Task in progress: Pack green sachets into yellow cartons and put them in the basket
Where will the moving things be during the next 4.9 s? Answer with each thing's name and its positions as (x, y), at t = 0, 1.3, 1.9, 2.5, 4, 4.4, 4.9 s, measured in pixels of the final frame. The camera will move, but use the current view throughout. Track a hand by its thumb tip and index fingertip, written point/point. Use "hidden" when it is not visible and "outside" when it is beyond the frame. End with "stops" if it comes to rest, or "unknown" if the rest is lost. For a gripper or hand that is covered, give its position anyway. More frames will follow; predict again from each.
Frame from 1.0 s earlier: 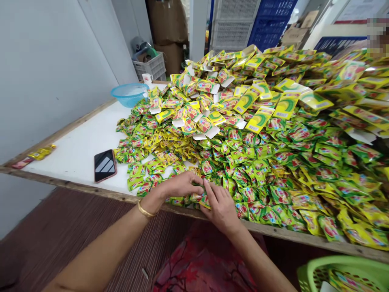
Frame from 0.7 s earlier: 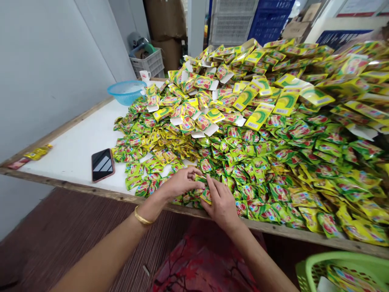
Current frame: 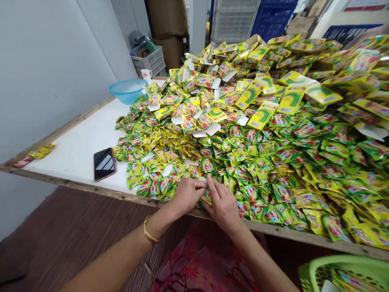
yellow carton: (205, 122) (205, 122) (205, 122) (222, 187) (206, 189) (204, 190) (204, 193)
bunch of green and yellow sachets: hidden (184, 164) (180, 172) (187, 182) (196, 175) hidden hidden
left hand: (203, 189)/(205, 199) (183, 168)/(184, 168) (182, 172)/(180, 165) (191, 176)/(186, 177) (201, 174)/(205, 175) (201, 177)/(204, 181) (205, 180)/(206, 188)
right hand: (203, 196)/(209, 176) (267, 203)/(272, 186) (219, 125)/(219, 129) (228, 164)/(225, 157) (204, 193)/(210, 174) (203, 194)/(208, 174) (201, 195)/(209, 174)

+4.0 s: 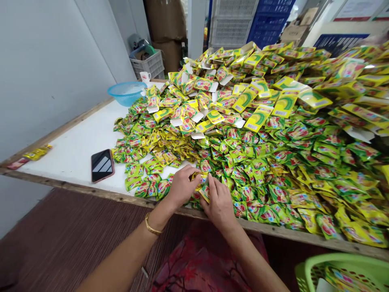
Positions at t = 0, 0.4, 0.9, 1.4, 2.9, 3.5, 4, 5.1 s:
bunch of green and yellow sachets: hidden hidden hidden hidden hidden hidden (170, 158) (172, 169)
left hand: (199, 174)/(203, 176) (200, 178)/(203, 181) (204, 181)/(204, 188) (206, 182)/(207, 190) (208, 197)/(204, 205) (181, 166)/(175, 158) (171, 160)/(173, 159) (179, 167)/(177, 164)

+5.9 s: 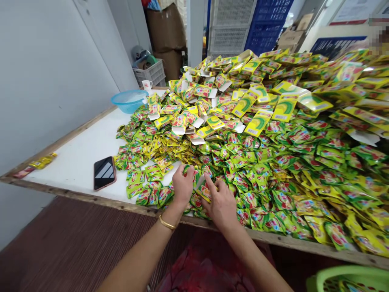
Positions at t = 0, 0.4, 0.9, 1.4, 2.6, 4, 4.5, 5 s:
bunch of green and yellow sachets: (189, 172) (198, 173) (196, 178) hidden hidden hidden hidden hidden
bunch of green and yellow sachets: hidden hidden hidden hidden hidden (171, 163) (183, 194) (192, 191)
left hand: (192, 166)/(192, 172) (203, 170)/(202, 167) (200, 178)/(204, 177) (200, 180)/(205, 181) (201, 181)/(205, 184) (168, 163)/(170, 167) (180, 189)/(176, 190) (191, 194)/(193, 185)

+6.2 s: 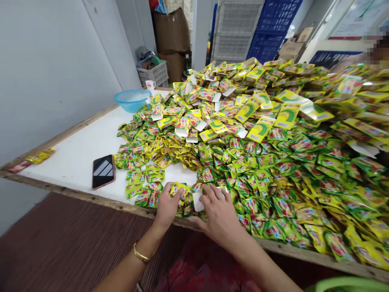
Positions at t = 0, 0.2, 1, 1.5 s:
bunch of green and yellow sachets: (178, 191) (179, 191) (190, 185) (191, 187)
left hand: (182, 187)/(180, 187) (183, 187)/(181, 188) (192, 184)/(193, 179) (197, 187)/(200, 188)
right hand: (197, 212)/(201, 199) (209, 209)/(202, 192) (198, 201)/(200, 183) (197, 202)/(200, 184)

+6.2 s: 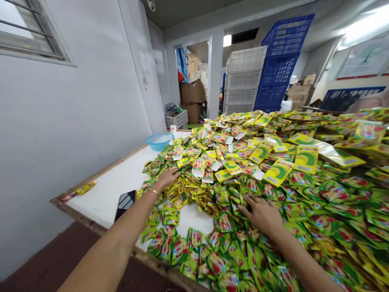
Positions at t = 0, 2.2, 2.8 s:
yellow carton: hidden (228, 174) (230, 184)
right hand: (241, 205)/(243, 196) (254, 171)/(255, 164) (323, 194)/(317, 180)

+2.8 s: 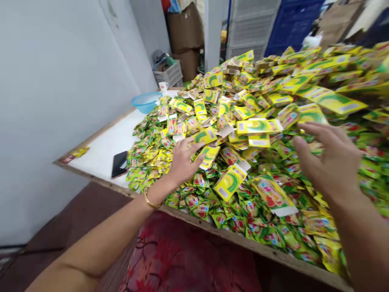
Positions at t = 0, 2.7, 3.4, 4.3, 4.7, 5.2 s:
yellow carton: hidden (132, 227) outside (204, 212) (202, 206) (202, 206)
left hand: (203, 152)/(204, 143) (63, 289)/(68, 281) (81, 280)/(101, 271) (166, 195)/(169, 192) (167, 166)/(162, 175) (176, 172)/(172, 170)
right hand: (294, 136)/(294, 122) (128, 221)/(130, 227) (100, 270)/outside (200, 214)/(209, 192) stops

